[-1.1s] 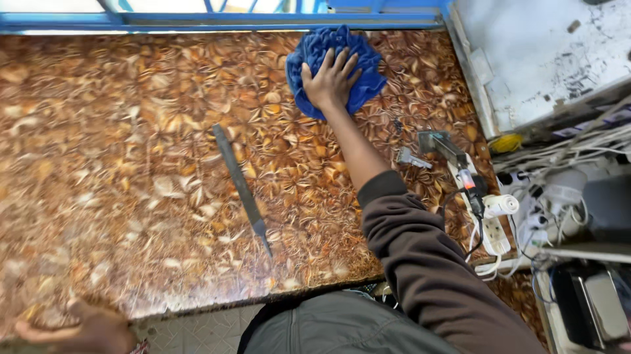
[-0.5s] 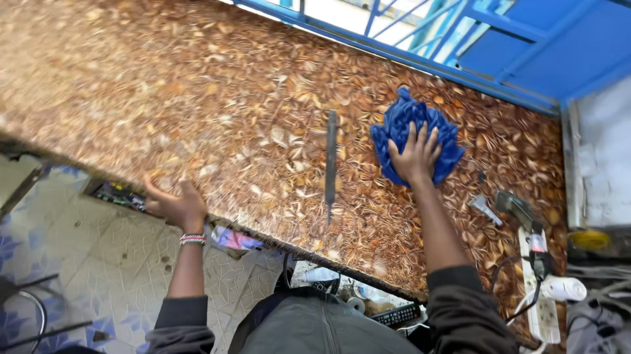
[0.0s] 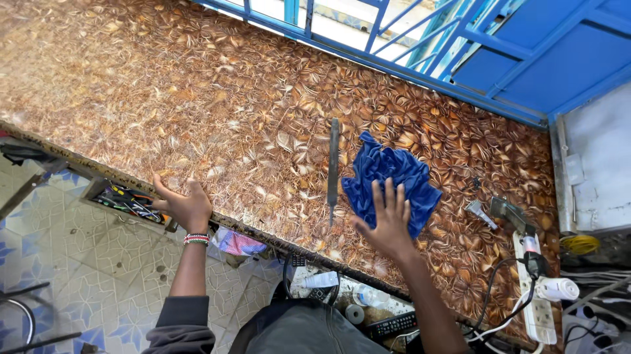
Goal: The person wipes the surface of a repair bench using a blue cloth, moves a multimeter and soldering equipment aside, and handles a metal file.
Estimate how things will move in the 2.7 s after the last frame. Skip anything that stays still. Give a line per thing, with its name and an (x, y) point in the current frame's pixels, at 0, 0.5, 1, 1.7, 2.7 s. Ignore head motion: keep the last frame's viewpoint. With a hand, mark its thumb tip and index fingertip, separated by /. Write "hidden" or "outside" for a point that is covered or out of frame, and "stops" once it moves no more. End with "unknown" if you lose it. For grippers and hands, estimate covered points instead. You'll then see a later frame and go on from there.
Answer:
blue cloth: (390, 187) (366, 226) (390, 212) (384, 179) (387, 171)
left hand: (192, 185)/(160, 178) (180, 192)/(144, 186) (197, 183)/(165, 174) (215, 162)/(188, 158) (213, 142)/(186, 134)
right hand: (352, 224)/(375, 187) (340, 259)/(344, 249) (410, 173)/(405, 174) (369, 173)/(390, 151) (438, 92)/(442, 90)

